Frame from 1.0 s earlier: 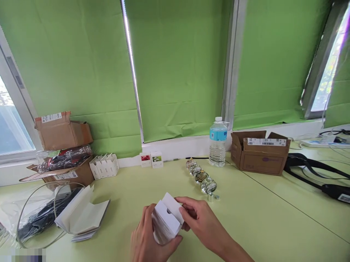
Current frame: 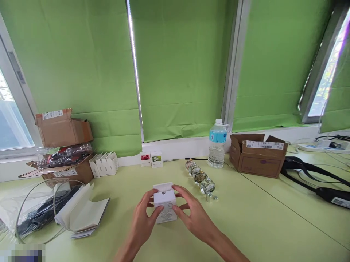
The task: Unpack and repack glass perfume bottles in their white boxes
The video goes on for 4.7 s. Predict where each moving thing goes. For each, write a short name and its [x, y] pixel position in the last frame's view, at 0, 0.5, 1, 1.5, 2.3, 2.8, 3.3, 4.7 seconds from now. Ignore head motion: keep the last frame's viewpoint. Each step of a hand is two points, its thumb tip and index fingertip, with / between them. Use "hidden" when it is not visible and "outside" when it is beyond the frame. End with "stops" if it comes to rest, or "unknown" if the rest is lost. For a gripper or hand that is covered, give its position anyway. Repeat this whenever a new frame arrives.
white perfume box with yellow flower picture: [165, 207] [162, 211] [162, 209] [161, 207] [166, 212] [166, 214] [168, 212] [153, 201]
white folded cardboard insert: [165, 196] [164, 204] [164, 199] [163, 200] hidden hidden hidden [170, 205]
gold perfume cap: hidden hidden hidden [163, 196] hidden hidden hidden [186, 203]
left hand: [161, 204]/[159, 191] [159, 208]/[165, 196] [159, 207]/[155, 199] [160, 209]/[152, 191] [152, 221]/[161, 209] [153, 223]/[164, 210] [153, 222]/[163, 209] [138, 209]/[147, 197]
right hand: [176, 206]/[172, 188] [173, 216]/[166, 210] [178, 198]/[173, 198] [175, 213]/[169, 214] [175, 212]/[174, 210] [173, 215]/[173, 203] [174, 214]/[173, 203] [181, 204]/[177, 208]

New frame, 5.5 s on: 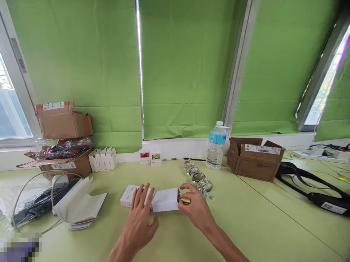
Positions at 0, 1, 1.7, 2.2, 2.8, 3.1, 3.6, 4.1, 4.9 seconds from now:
white folded cardboard insert: [165, 200] [136, 187] stops
round glass perfume bottle with gold neck: hidden [182, 202] [172, 217] [173, 217] [171, 215] [169, 213] [170, 213] [167, 210] [167, 210]
gold perfume cap: [185, 200] [196, 199] [184, 212] [186, 213] [178, 203] [174, 201] [176, 195] [182, 207] [184, 212]
left hand: [149, 213]/[154, 190] [133, 188]/[126, 179] [166, 227]/[173, 215] [167, 228]/[175, 216] [170, 223]/[173, 217] [169, 221]/[173, 214] [168, 222]/[171, 211] [165, 218]/[166, 210] [165, 218]/[164, 208]
right hand: [183, 202]/[185, 211] [193, 201]/[199, 211] [184, 212]/[185, 217] [183, 213]/[181, 211] [179, 206]/[174, 196] [177, 205]/[168, 196] [178, 198]/[174, 188] [185, 208]/[180, 207] [183, 200]/[178, 198]

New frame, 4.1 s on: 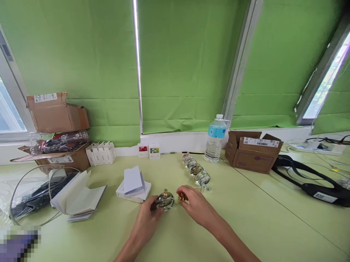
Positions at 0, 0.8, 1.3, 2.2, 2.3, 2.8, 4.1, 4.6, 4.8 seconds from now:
round glass perfume bottle with gold neck: [165, 202] [165, 201] [166, 204] [166, 203] [166, 203] [163, 198] [212, 187] [211, 187] [214, 188]
left hand: [163, 209]/[164, 202] [163, 209]/[163, 199] [164, 211]/[167, 204] [164, 210]/[164, 201] [164, 211]/[165, 202] [163, 203]/[160, 196] [171, 213]/[169, 213] [171, 216]/[170, 216] [171, 214]/[170, 216]
right hand: [183, 199]/[178, 198] [181, 192]/[176, 190] [173, 197]/[169, 198] [188, 204]/[189, 211] [189, 205]/[188, 211] [176, 197]/[174, 187] [211, 196]/[212, 182] [205, 192]/[211, 181] [215, 177]/[216, 179]

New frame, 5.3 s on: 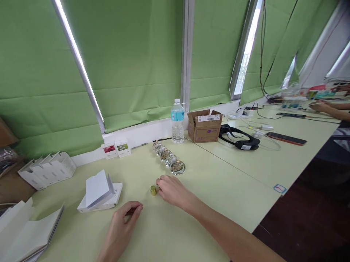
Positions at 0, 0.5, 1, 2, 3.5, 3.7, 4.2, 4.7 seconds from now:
gold perfume cap: [154, 190] [154, 190] [154, 190] hidden [180, 175] stops
small gold collar ring: [159, 188] hidden hidden [175, 177] stops
left hand: [142, 207]/[144, 208] [142, 206]/[144, 208] [142, 206]/[144, 210] [142, 207]/[143, 212] [141, 207]/[143, 211] [141, 207]/[144, 212] [139, 207]/[144, 211] [105, 197]/[106, 191]
right hand: [162, 189]/[161, 191] [182, 178]/[177, 181] [174, 177]/[171, 181] [191, 174]/[184, 177] [183, 181]/[190, 185] [184, 183]/[191, 185] [155, 200]/[165, 208] [148, 210]/[158, 219]

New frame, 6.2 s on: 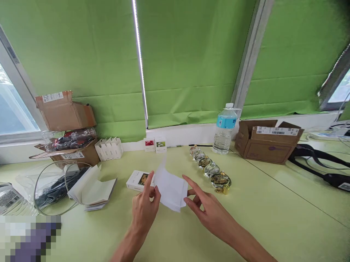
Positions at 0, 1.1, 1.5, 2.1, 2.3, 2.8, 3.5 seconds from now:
white folded cardboard insert: [170, 189] [147, 168] [94, 177] [95, 183] [97, 184] [96, 188] [99, 186]
left hand: [157, 189]/[152, 174] [146, 181]/[137, 165] [88, 182]/[84, 172] [84, 187]/[87, 177] [83, 188]/[91, 180] [82, 187]/[88, 178] [144, 192]/[141, 172]
right hand: [187, 198]/[184, 180] [190, 193]/[184, 186] [189, 198]/[183, 195] [188, 199]/[184, 198] [187, 200]/[183, 199] [187, 201]/[184, 202] [188, 207]/[184, 210]

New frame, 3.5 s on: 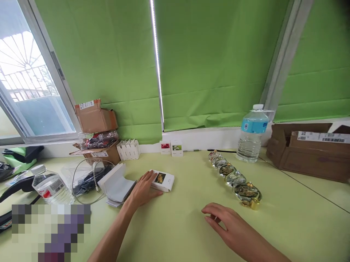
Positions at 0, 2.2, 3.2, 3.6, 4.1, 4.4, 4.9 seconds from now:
white perfume box with yellow flower picture: [160, 180] [141, 148] stops
white perfume box with green picture: [177, 149] [177, 149] [179, 147] [181, 162] [191, 193] stops
left hand: [161, 194]/[157, 174] [146, 157]/[142, 157] [174, 154]/[177, 148] [178, 165]/[179, 162] [191, 191]/[188, 185] [193, 199]/[193, 186] [192, 200]/[192, 187]

